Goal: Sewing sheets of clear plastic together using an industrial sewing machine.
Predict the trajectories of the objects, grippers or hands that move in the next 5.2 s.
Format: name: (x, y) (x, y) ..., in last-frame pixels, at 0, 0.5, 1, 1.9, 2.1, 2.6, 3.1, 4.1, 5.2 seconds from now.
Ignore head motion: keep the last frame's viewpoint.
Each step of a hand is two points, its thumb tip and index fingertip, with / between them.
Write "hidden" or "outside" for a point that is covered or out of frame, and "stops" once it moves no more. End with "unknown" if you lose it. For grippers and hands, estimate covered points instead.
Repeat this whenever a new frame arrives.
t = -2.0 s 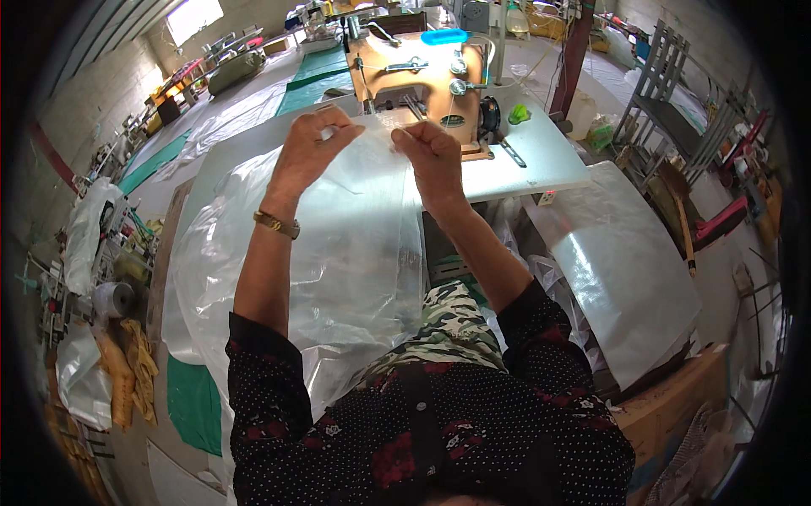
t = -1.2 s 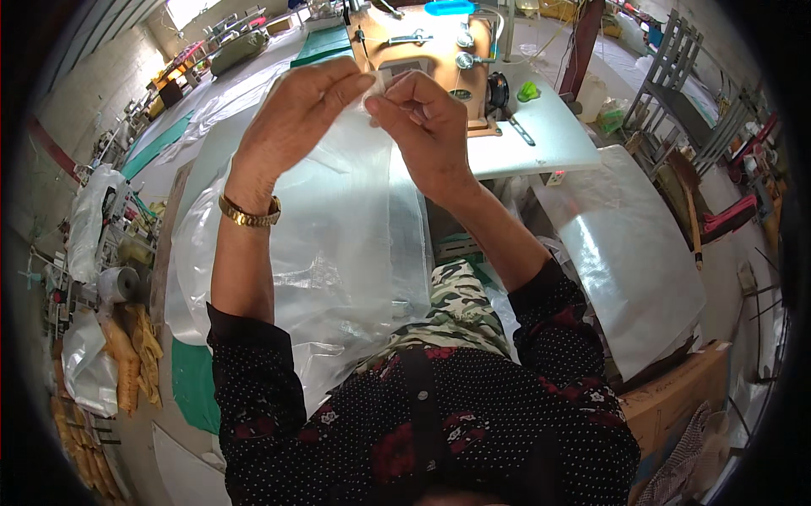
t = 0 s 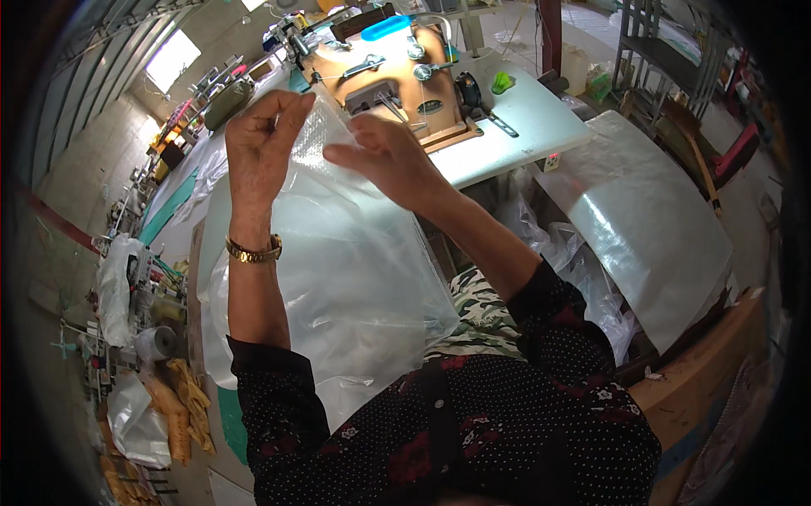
clear plastic sheet: (340, 259) (369, 245) (360, 268) (329, 296) (333, 284) (332, 260) (325, 264) (327, 245) (293, 247)
left hand: (307, 98)/(308, 112) (375, 104)/(363, 128) (389, 122)/(370, 145) (365, 128)/(353, 141) (361, 127)/(353, 139) (363, 134)/(351, 151) (359, 138)/(359, 151) (356, 136)/(351, 143) (348, 132)/(344, 129)
right hand: (333, 155)/(352, 136) (390, 146)/(398, 168) (401, 166)/(397, 146) (397, 208)/(394, 179) (400, 216)/(400, 188) (366, 151)/(366, 168) (370, 165)/(368, 149) (367, 153)/(360, 143) (364, 145)/(360, 136)

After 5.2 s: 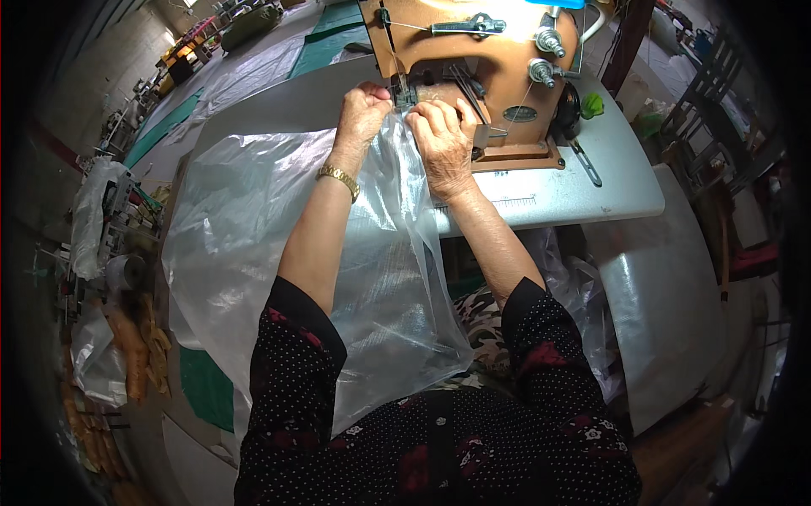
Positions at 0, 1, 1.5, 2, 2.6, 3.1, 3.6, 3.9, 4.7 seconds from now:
clear plastic sheet: (285, 247) (291, 239) (307, 276) (294, 297) (292, 281) (293, 280) (282, 327) (284, 320) (262, 264)
left hand: (392, 102)/(387, 97) (384, 92)/(379, 89) (379, 367)/(357, 321) (391, 381)/(381, 356) (390, 340)/(386, 328) (373, 335)/(372, 332) (379, 385)/(380, 374) (376, 385)/(379, 378) (323, 397)/(323, 395)
right hand: (413, 131)/(411, 117) (414, 128)/(412, 114) (429, 182)/(438, 148) (443, 314)/(450, 294) (439, 339)/(437, 337) (428, 349)/(424, 349) (388, 397)/(398, 396) (389, 399)/(393, 395) (208, 322)/(201, 300)

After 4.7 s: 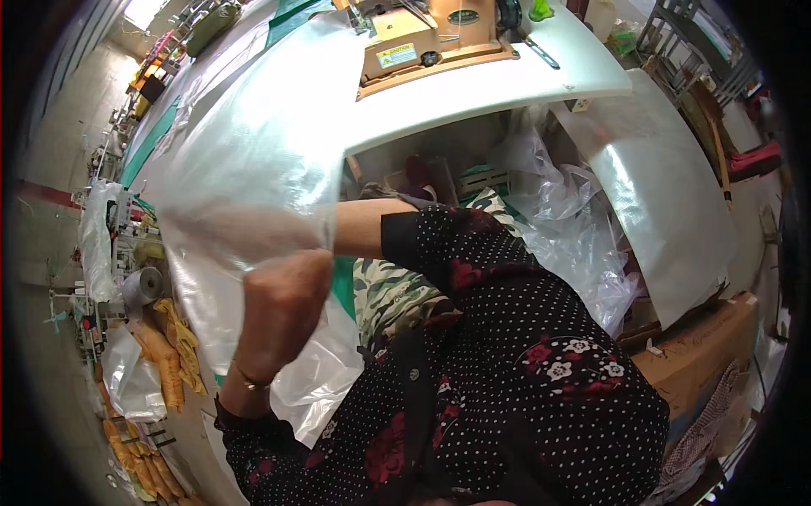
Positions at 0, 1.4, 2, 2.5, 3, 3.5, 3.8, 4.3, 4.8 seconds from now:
clear plastic sheet: (260, 164) (282, 245) (279, 252) (266, 218) (264, 190) (292, 192) (291, 176) (297, 145) (274, 154)
left hand: (324, 271)/(323, 267) (359, 244)/(353, 237) (362, 246)/(354, 218) (363, 242)/(363, 220) (356, 244)/(358, 222) (405, 240)/(409, 217) (412, 225)/(415, 206) (393, 136)/(393, 128) (376, 86)/(367, 73)
right hand: (217, 242)/(210, 227) (371, 217)/(367, 207) (353, 208)/(354, 203) (367, 192)/(369, 168) (363, 131)/(368, 104) (364, 71)/(383, 60) (370, 68)/(378, 82) (370, 70)/(375, 84) (378, 57)/(378, 74)

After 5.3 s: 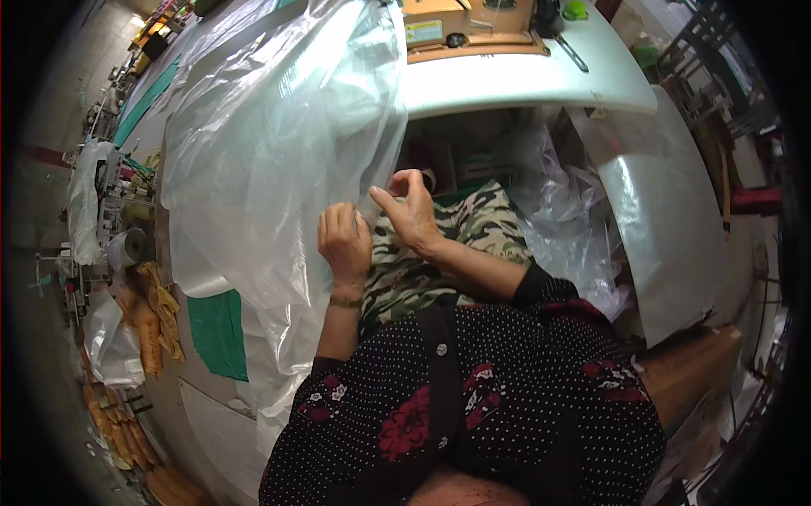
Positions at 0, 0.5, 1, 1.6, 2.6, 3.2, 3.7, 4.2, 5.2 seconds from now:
clear plastic sheet: (279, 158) (275, 187) (278, 218) (286, 213) (276, 206) (296, 235) (296, 247) (289, 242) (285, 254)
left hand: (358, 218)/(355, 205) (357, 270)/(357, 266) (372, 282)/(371, 276) (371, 284)/(370, 279) (369, 280)/(369, 276) (392, 275)/(389, 279) (387, 289)/(375, 274) (371, 282)/(370, 275) (363, 288)/(359, 264)
right hand: (373, 192)/(396, 179) (376, 283)/(385, 293) (372, 312)/(386, 311) (367, 310)/(382, 312) (357, 219)/(357, 228) (381, 248)/(393, 262) (375, 255)/(385, 270) (362, 252)/(377, 272) (365, 250)/(359, 249)

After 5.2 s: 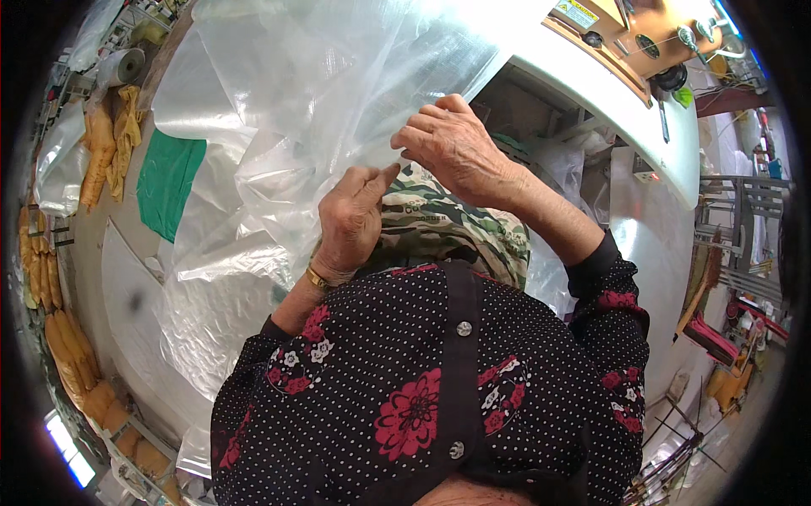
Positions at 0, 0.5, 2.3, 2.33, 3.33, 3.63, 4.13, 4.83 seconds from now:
clear plastic sheet: (317, 108) (328, 44) (375, 8) (373, 7) (374, 17) (399, 5) outside outside
left hand: (379, 190)/(395, 161) (388, 186)/(401, 161) (403, 208)/(424, 183) (404, 207)/(424, 183) (426, 198)/(440, 187) (433, 194)/(443, 183) (465, 127)/(478, 117) (513, 77)/(523, 61)
right hand: (410, 151)/(404, 146) (413, 151)/(437, 139) (508, 23)/(515, 25) (516, 21)/(528, 24) (528, 7)/(512, 16) (538, 5)/(515, 9) outside (541, 16)/(525, 32)

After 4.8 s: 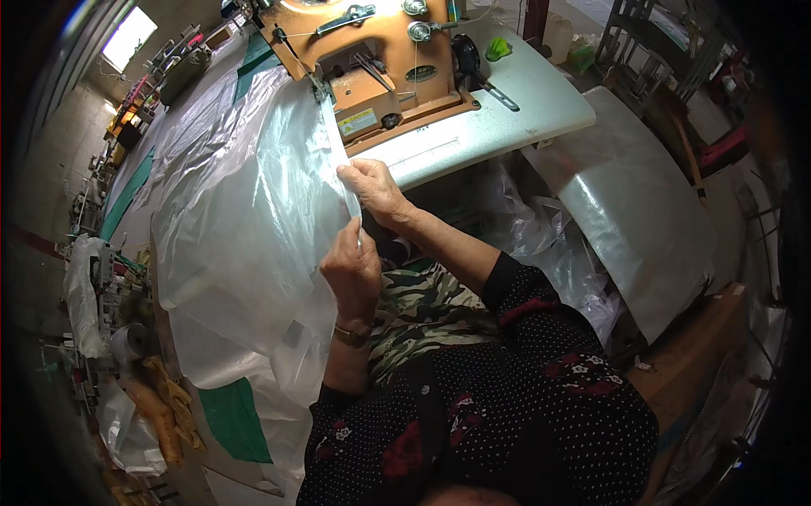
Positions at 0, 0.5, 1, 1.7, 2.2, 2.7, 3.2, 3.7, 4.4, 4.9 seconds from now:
clear plastic sheet: (247, 221) (243, 207) (246, 194) (249, 201) (248, 195) (241, 187) (235, 184) (236, 187) (236, 184) (253, 182)
left hand: (359, 233)/(354, 217) (340, 186)/(333, 166) (343, 158)/(336, 148) (350, 179)/(344, 163) (337, 154)/(336, 149) (336, 135)/(331, 135) (344, 130)/(340, 133) (342, 123)/(337, 127) (337, 127)/(325, 130) (245, 185)/(235, 190)
right hand: (335, 168)/(340, 188) (324, 154)/(325, 170) (337, 138)/(343, 155) (347, 130)/(334, 120) (342, 128)/(331, 115) (339, 128)/(331, 113) (342, 124)/(336, 107) (341, 123)/(335, 107) (344, 123)/(336, 109) (344, 119)/(339, 113)

